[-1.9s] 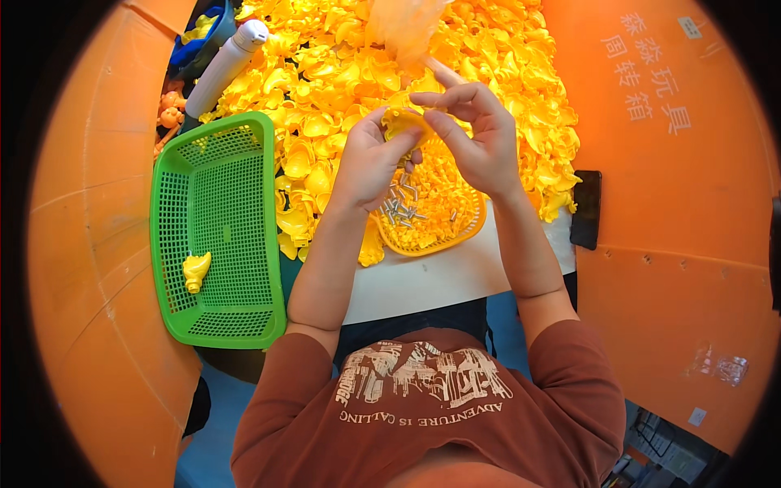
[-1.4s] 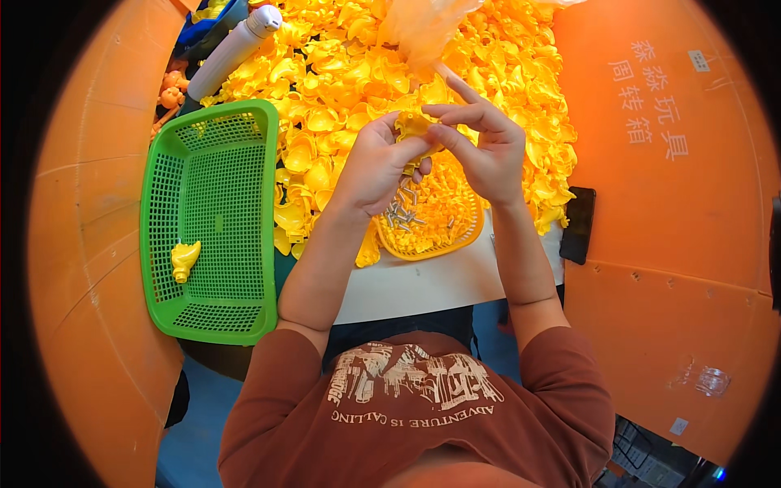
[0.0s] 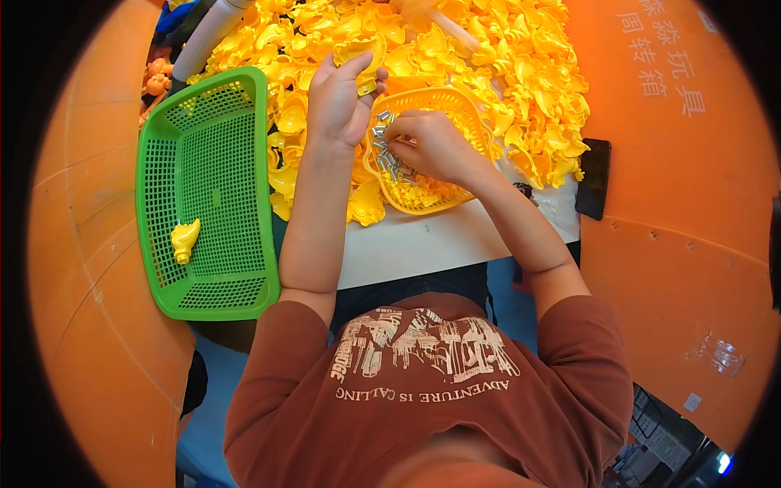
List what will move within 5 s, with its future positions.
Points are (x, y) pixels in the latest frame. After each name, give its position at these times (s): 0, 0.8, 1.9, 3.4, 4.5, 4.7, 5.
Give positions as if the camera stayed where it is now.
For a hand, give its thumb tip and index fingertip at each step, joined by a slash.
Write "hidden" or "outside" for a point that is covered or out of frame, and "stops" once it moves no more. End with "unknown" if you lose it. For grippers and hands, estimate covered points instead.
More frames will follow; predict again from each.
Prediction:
yellow plastic toy body shell: (359, 63) (431, 88) (381, 70) (386, 64) (373, 60) (381, 63) (380, 63)
small metal pin: hidden (446, 73) (356, 48) (354, 50) (345, 49) (352, 49) (353, 45)
left hand: (370, 54)/(351, 44) (438, 86)/(441, 82) (376, 59)/(375, 54) (345, 52)/(375, 41) (324, 55)/(360, 38) (326, 59)/(367, 38) (335, 57)/(370, 35)
right hand: (393, 145)/(389, 137) (457, 79)/(454, 72) (418, 35)/(418, 29) (415, 71)/(419, 52) (434, 83)/(436, 74) (405, 68)/(409, 62) (390, 74)/(394, 72)

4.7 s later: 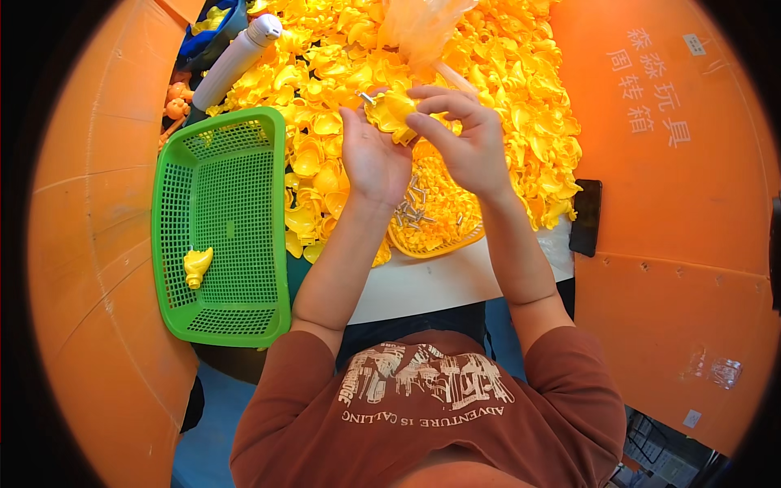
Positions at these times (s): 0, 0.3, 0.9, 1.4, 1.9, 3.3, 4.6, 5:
yellow plastic toy body shell: (393, 115) (392, 114) (392, 116) (395, 121) (389, 120) (347, 109) (422, 129) (428, 132)
small metal pin: (367, 99) (368, 95) (374, 93) (381, 97) (374, 96) hidden (404, 107) (407, 124)
yellow plastic toy half shell: hidden hidden hidden hidden hidden (442, 89) (428, 135) (431, 140)
left hand: (343, 107)/(381, 89) (351, 106)/(384, 86) (354, 105)/(390, 83) (360, 107)/(396, 87) (359, 108)/(393, 87) (306, 108)/(341, 83) (392, 114)/(412, 99) (454, 154)/(419, 106)
right hand: (415, 122)/(418, 116) (401, 126)/(405, 123) (404, 130)/(405, 123) (410, 134)/(410, 128) (403, 133)/(406, 124) (453, 91)/(447, 93) (452, 111)/(451, 99) (457, 124)/(459, 108)

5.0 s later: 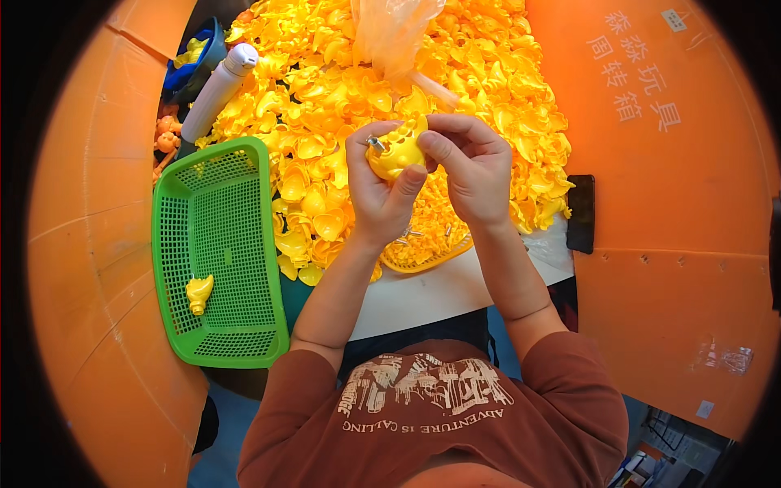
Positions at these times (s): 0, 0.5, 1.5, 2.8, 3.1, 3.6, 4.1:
small metal pin: (376, 144) (378, 143) (384, 162) (373, 123) (372, 121) (382, 123) (374, 124)
left hand: (422, 171)/(386, 125) (414, 176)/(387, 126) (435, 183)/(397, 139) (355, 126)/(397, 119) (348, 127)/(395, 117) (352, 130)/(399, 120) (401, 139)/(394, 120)
right hand: (427, 138)/(428, 120) (427, 136)/(427, 120) (433, 143)/(422, 119) (399, 192)/(400, 127) (402, 195)/(397, 129) (412, 199)/(406, 132) (404, 188)/(392, 137)

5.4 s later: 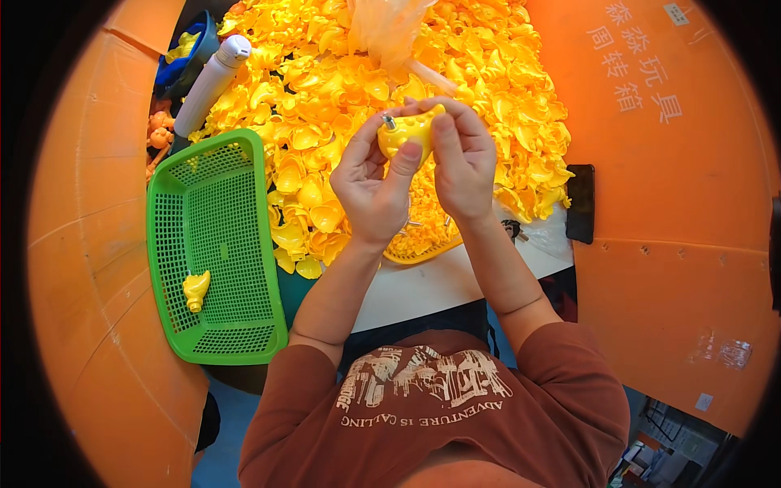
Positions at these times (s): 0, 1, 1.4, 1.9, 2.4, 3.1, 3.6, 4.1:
yellow plastic toy body shell: (409, 132) (404, 121) (404, 122) (400, 121) (387, 116) (223, 188) (212, 278) (212, 278)
small metal pin: (389, 121) (377, 98) (380, 101) (377, 102) (351, 112) hidden hidden hidden
yellow plastic toy half shell: (410, 137) (407, 125) (406, 125) (402, 125) (389, 118) (225, 195) hidden hidden
left hand: (414, 144)/(390, 112) (393, 117)/(394, 101) (398, 125)/(387, 96) (399, 130)/(385, 97) (362, 110)/(363, 104) (275, 136)/(296, 117) (284, 123)/(294, 118) (382, 117)/(379, 102)
right hand: (436, 117)/(424, 97) (427, 106)/(398, 118) (412, 135)/(406, 101) (409, 140)/(406, 98) (402, 141)/(400, 116) (238, 197)/(257, 170) (419, 96)/(427, 78) (396, 130)/(403, 96)

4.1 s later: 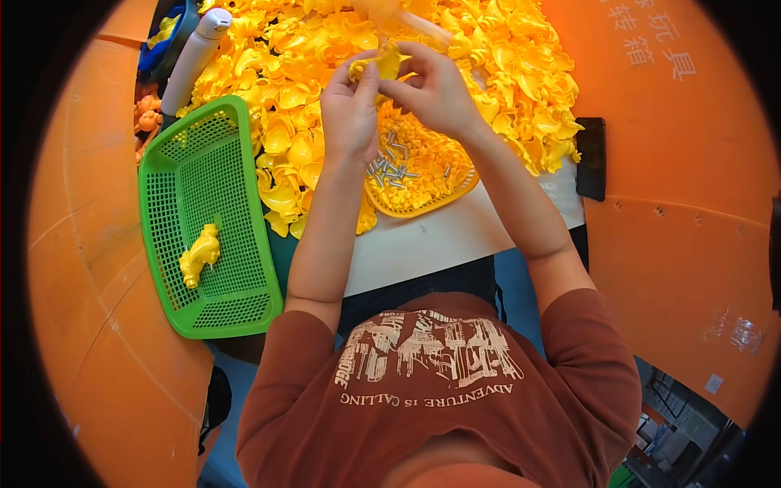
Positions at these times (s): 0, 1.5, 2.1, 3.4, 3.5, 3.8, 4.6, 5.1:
yellow plastic toy body shell: (379, 66) (391, 85) (395, 83) (322, 75) (329, 76) (395, 87) stops
small metal pin: hidden hidden hidden (390, 121) (390, 121) (420, 66) (394, 67) (388, 67)
left hand: (375, 65)/(371, 51) (404, 82)/(400, 74) (412, 82)/(408, 73) (336, 68)/(327, 61) (344, 68)/(335, 60) (402, 90)/(400, 78) stops
right hand: (392, 79)/(398, 45) (416, 77)/(410, 67) (418, 79)/(415, 69) (393, 130)/(392, 125) (395, 127)/(395, 122) (419, 77)/(415, 65) (407, 73)/(403, 67) (403, 66)/(398, 57)

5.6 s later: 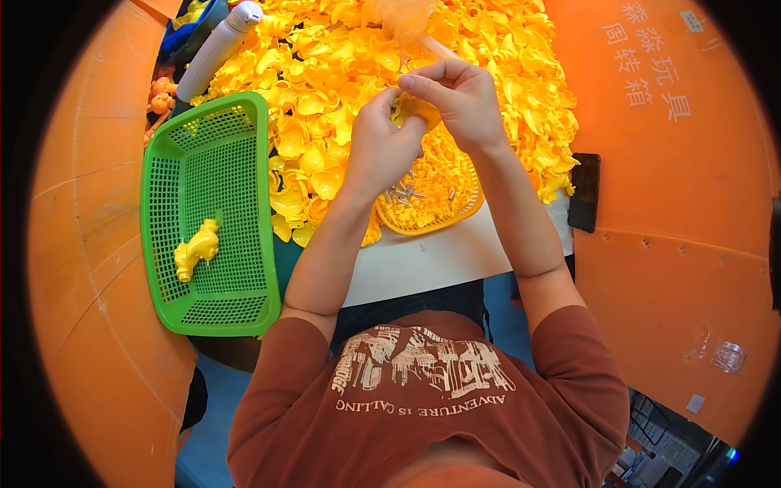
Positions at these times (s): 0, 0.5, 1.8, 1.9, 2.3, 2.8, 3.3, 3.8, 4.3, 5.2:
yellow plastic toy body shell: (416, 113) (318, 80) (410, 100) (399, 99) (395, 97) (393, 95) (388, 88) (307, 97) (367, 93) (424, 119)
small metal pin: (400, 88) (289, 70) (379, 80) (368, 78) (373, 73) (375, 73) (368, 76) (350, 77) (332, 78) (413, 82)
yellow plastic toy half shell: hidden hidden hidden hidden hidden hidden hidden hidden (393, 72) (432, 125)
left hand: (418, 118)/(413, 98) (324, 81)/(317, 71) (388, 85)/(397, 79) (372, 81)/(393, 73) (352, 83)/(395, 67) (356, 86)/(396, 65) (354, 85)/(400, 70) (268, 93)/(304, 73) (332, 79)/(355, 70) (384, 79)/(433, 81)
right hand: (406, 82)/(407, 79) (368, 58)/(364, 56) (428, 116)/(430, 97) (425, 124)/(427, 107) (411, 107)/(412, 101) (405, 109)/(407, 102) (397, 112)/(401, 106) (356, 69)/(350, 48) (411, 90)/(421, 71) (433, 154)/(438, 109)

